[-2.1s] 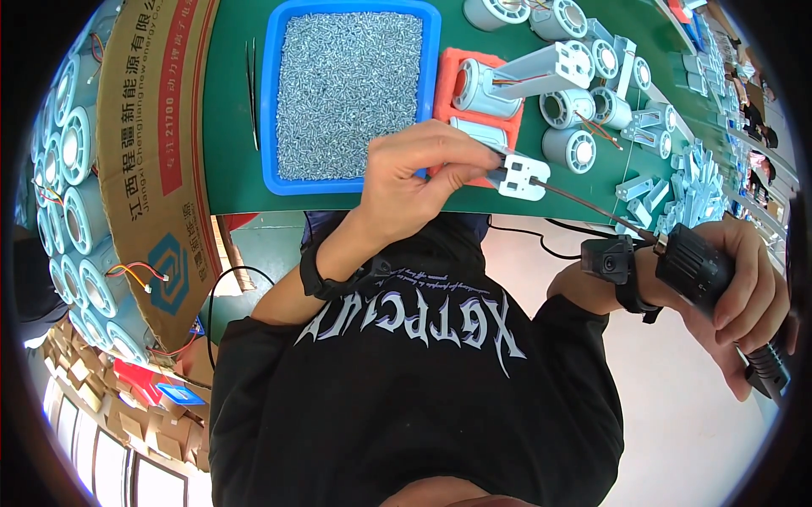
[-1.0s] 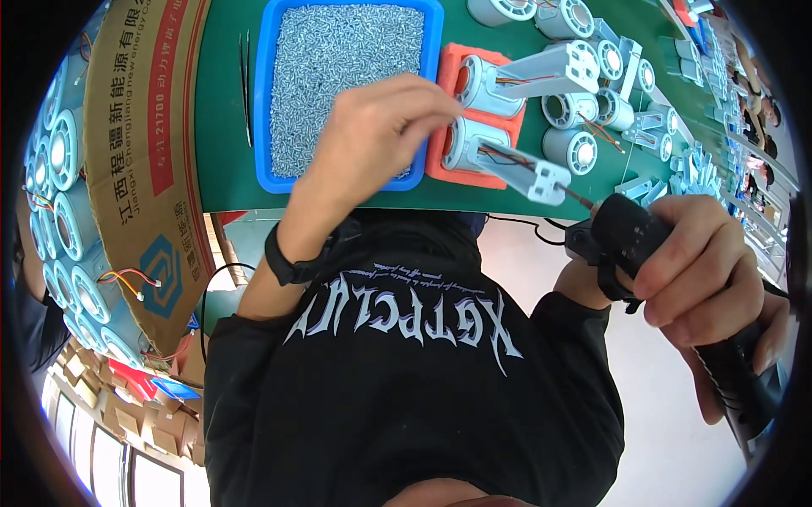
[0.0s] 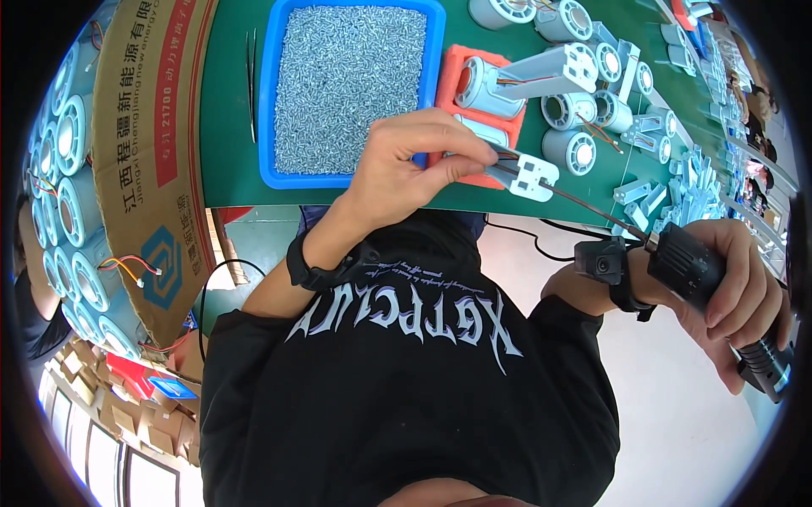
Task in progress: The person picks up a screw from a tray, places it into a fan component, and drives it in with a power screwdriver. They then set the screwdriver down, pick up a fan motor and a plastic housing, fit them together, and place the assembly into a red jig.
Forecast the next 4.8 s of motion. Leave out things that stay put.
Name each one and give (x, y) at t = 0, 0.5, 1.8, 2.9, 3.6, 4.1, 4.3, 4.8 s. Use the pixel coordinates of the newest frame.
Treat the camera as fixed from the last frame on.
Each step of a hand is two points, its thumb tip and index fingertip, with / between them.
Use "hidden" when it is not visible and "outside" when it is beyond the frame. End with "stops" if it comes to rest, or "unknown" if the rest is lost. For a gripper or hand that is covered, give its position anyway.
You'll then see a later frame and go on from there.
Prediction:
black power screwdriver: (704, 279) (694, 289) (665, 292) (735, 342) (750, 243) (731, 231) stops
light blue fan with handle: (523, 79) (523, 79) (523, 79) (523, 79) (540, 94) (542, 112) (542, 106) (529, 103)
left hand: (477, 167)/(487, 159) (466, 168)/(482, 161) (401, 112)/(409, 102) (473, 142)/(490, 135) (511, 92)/(525, 84) (506, 102)/(525, 99) (513, 101)/(529, 98) (507, 103)/(526, 94)
right hand: (736, 390)/(767, 349) (724, 405)/(758, 366) (675, 422)/(729, 397) unknown

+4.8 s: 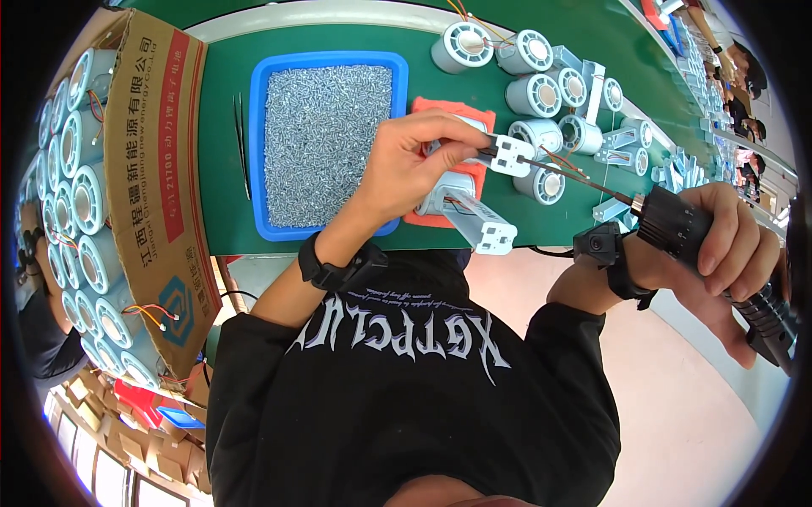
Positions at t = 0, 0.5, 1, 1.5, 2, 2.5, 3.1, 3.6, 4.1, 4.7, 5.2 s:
black power screwdriver: (698, 241) (693, 238) (655, 248) (652, 224) (640, 210) (677, 220) (691, 219) (691, 221) (689, 218) (683, 207) (656, 224)
left hand: (467, 150)/(484, 140) (465, 147)/(485, 140) (366, 147)/(368, 141) (374, 121)/(372, 119) (461, 149)/(465, 140) (454, 142)/(459, 135) (450, 148)/(451, 139) (456, 150)/(456, 141) (458, 149)/(457, 139) (449, 157)/(450, 148) (448, 138)/(444, 133)
right hand: (736, 376)/(769, 303) (728, 386)/(765, 308) (684, 420)/(761, 320) (687, 412)/(760, 293) (692, 388)/(731, 270) (720, 369)/(739, 285) (744, 346)/(741, 276) (748, 347)/(742, 279) (745, 345)/(743, 280) (744, 313)/(765, 235) (696, 397)/(770, 295)

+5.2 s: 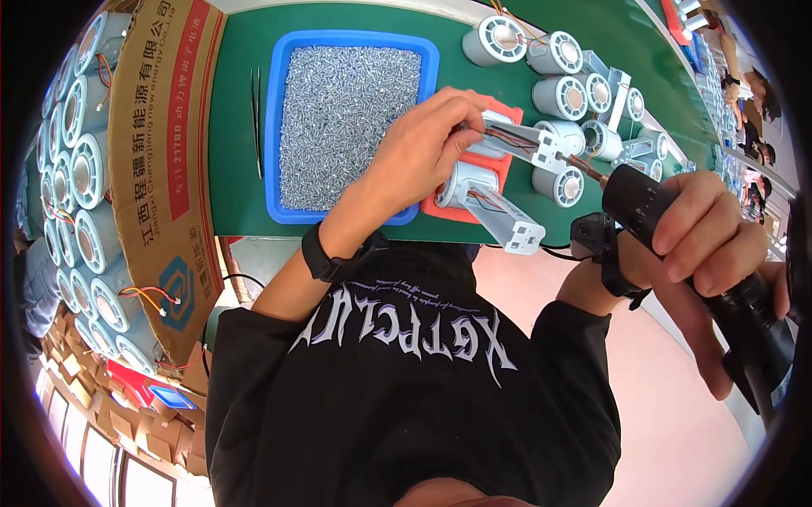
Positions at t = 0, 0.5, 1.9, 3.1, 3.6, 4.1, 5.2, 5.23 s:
black power screwdriver: (679, 241) (670, 222) (704, 226) (686, 239) (666, 242) (660, 225) (501, 155) (504, 153)
light blue fan with handle: (488, 204) (488, 204) (488, 204) (488, 204) (488, 204) (488, 204) (414, 69) outside
light blue fan with handle: (510, 138) (511, 139) (507, 141) (505, 140) (508, 149) (508, 149) (425, 10) outside
left hand: (473, 131)/(471, 126) (470, 135)/(467, 130) (481, 144)/(481, 140) (480, 147)/(492, 101) (478, 157)/(500, 121) (482, 156)/(498, 122) (431, 79)/(414, 26) (423, 15)/outside
right hand: (698, 410)/(777, 321) (690, 416)/(749, 286) (755, 357)/(754, 286) (727, 393)/(746, 309) (692, 412)/(763, 316) (693, 389)/(762, 304) (486, 183)/(508, 147) (486, 186)/(508, 149)

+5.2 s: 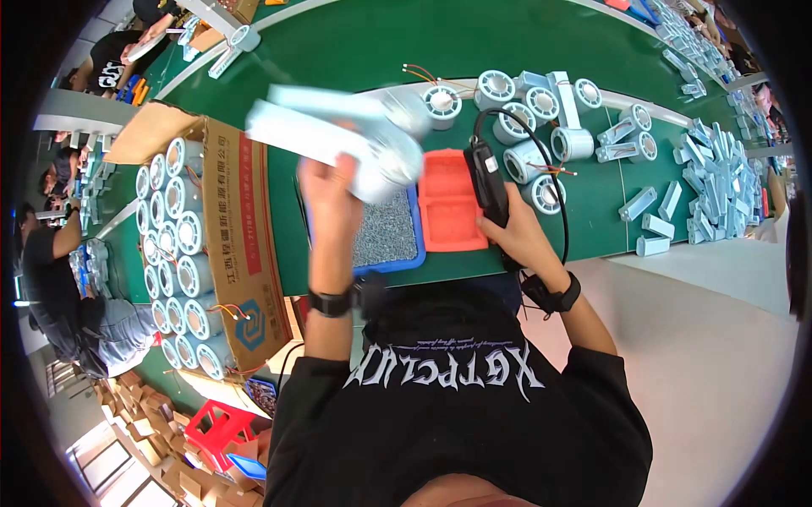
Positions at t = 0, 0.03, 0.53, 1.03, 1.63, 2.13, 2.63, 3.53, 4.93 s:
black power screwdriver: (491, 190) (494, 185) (503, 172) (499, 173) (489, 210) stops
light blue fan with handle: (343, 147) (321, 114) outside outside hidden hidden hidden hidden hidden
light blue fan with handle: (355, 109) (334, 72) outside outside hidden hidden hidden hidden hidden
round fan motor with wires: (441, 106) (441, 106) (441, 106) (441, 106) (444, 97) (448, 160) (442, 172) (442, 171) (445, 165)
round fan motor with wires: (546, 194) (546, 194) (546, 194) (546, 194) (546, 194) (542, 194) (463, 219) (448, 219) (448, 219)
light blue plastic handle housing: (638, 203) (638, 203) (638, 203) (638, 203) (638, 203) (638, 203) (638, 203) (638, 203) (470, 171)
left hand: (374, 148)/(362, 119) (347, 115)/(332, 87) outside outside (451, 110)/(439, 78) (427, 175)/(431, 129) (433, 198)/(434, 166) (436, 189)/(440, 162) (454, 189)/(457, 180)
right hand: (483, 216)/(494, 181) (484, 218)/(495, 183) (488, 232)/(509, 181) (483, 239)/(488, 187) (568, 207)/(568, 172) (551, 202)/(556, 163) (477, 235)/(472, 197) (503, 211)/(508, 182) (494, 196)/(490, 145)

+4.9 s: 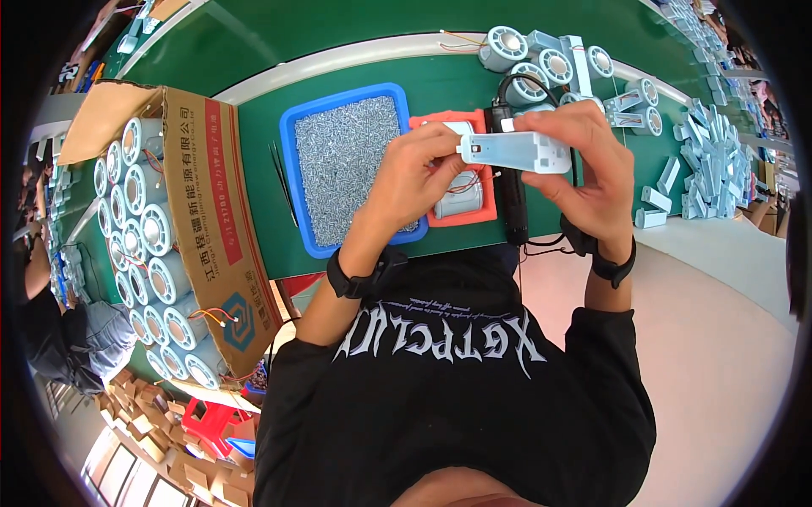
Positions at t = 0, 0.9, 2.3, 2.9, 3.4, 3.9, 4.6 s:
round fan motor with wires: (454, 133) (441, 139) (439, 141) (440, 144) (449, 143) stops
light blue plastic handle housing: (514, 152) (473, 149) (467, 122) stops
light blue plastic handle housing: (669, 175) (669, 175) (669, 175) (681, 150) (689, 133) (689, 155) (530, 174)
left hand: (462, 159)/(465, 149) (443, 163)/(434, 127) (448, 164)/(433, 128) (436, 158)/(419, 120) (455, 212)/(459, 180) (453, 197)/(458, 174) (462, 196)/(464, 188)
right hand: (521, 174)/(525, 119) (461, 157)/(457, 125) (460, 150)/(462, 122) (655, 126)/(671, 131) (678, 132)/(675, 136) (708, 177)/(657, 104) (507, 207)/(509, 161)

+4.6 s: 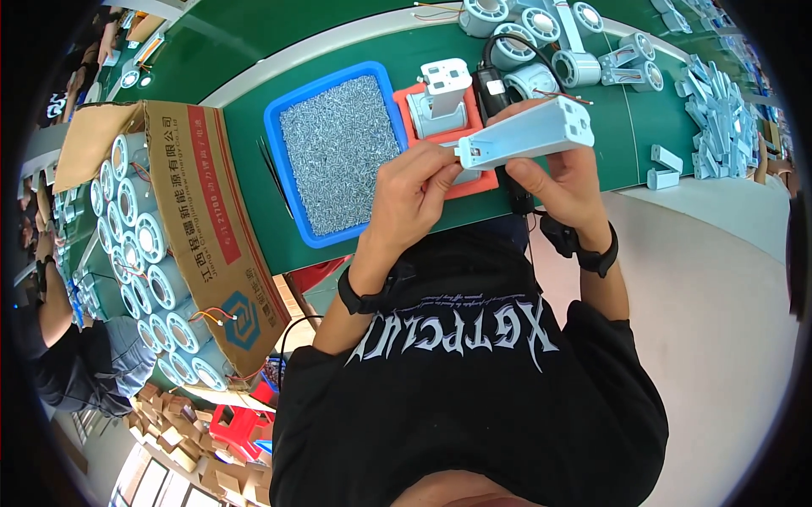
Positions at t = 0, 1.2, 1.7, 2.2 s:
round fan motor with wires: (464, 171) (448, 167) stops
light blue plastic handle housing: (525, 134) (469, 156) (450, 175) (467, 165)
left hand: (457, 168)/(459, 159) (448, 188)/(435, 144) (455, 190)/(439, 150) (428, 188)/(415, 151)
right hand: (504, 173)/(501, 124) (468, 178)/(455, 144) (473, 177)/(457, 150) (483, 159)/(475, 123)

